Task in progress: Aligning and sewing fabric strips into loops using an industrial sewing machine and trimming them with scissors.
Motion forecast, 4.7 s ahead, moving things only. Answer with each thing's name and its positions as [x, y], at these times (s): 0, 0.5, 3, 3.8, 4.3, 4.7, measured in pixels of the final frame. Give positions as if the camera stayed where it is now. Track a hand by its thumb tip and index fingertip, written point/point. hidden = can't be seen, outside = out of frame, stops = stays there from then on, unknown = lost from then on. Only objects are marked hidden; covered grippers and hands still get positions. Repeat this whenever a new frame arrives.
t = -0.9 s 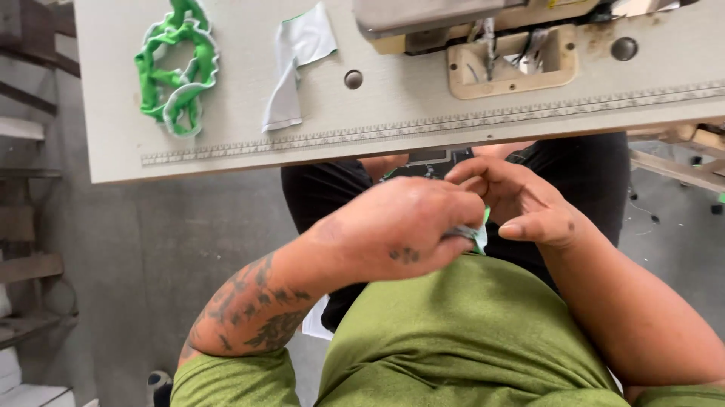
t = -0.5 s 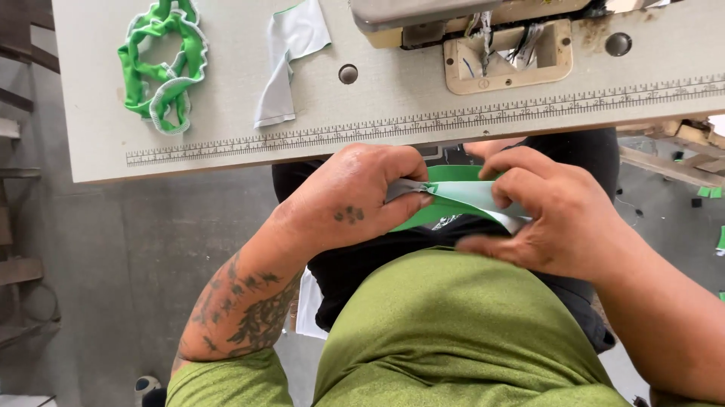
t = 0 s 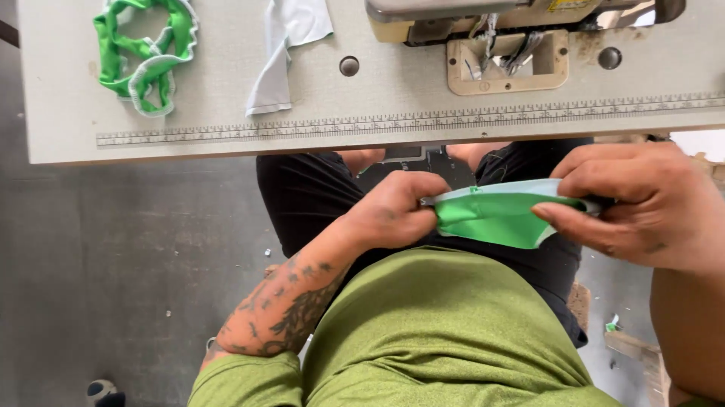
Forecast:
green and white fabric band loop: [498, 211] [496, 183] outside outside [450, 21] [461, 15]
left hand: [422, 213]/[431, 216] [434, 196]/[394, 187] unknown
right hand: [534, 211]/[566, 211] [565, 202]/[556, 144] [483, 62]/[469, 97] [476, 31]/[465, 46] [481, 81]/[486, 51] [480, 151]/[504, 60]

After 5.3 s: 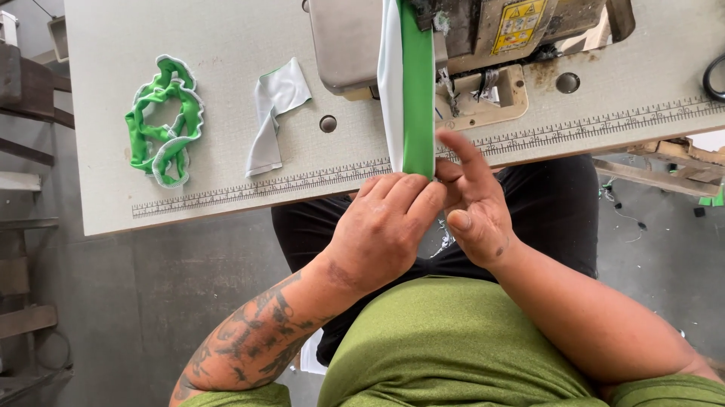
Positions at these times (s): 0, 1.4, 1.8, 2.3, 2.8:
green and white fabric band loop: [409, 96] [408, 77] [422, 93] [419, 102] [418, 98]
left hand: [429, 202]/[438, 196] [418, 175]/[394, 117] [419, 183]/[407, 185] [420, 190]/[423, 195] [424, 185]/[423, 177]
right hand: [452, 222]/[433, 145] [472, 141]/[440, 72] [478, 195]/[464, 114] [462, 225]/[460, 129] [473, 208]/[431, 180]

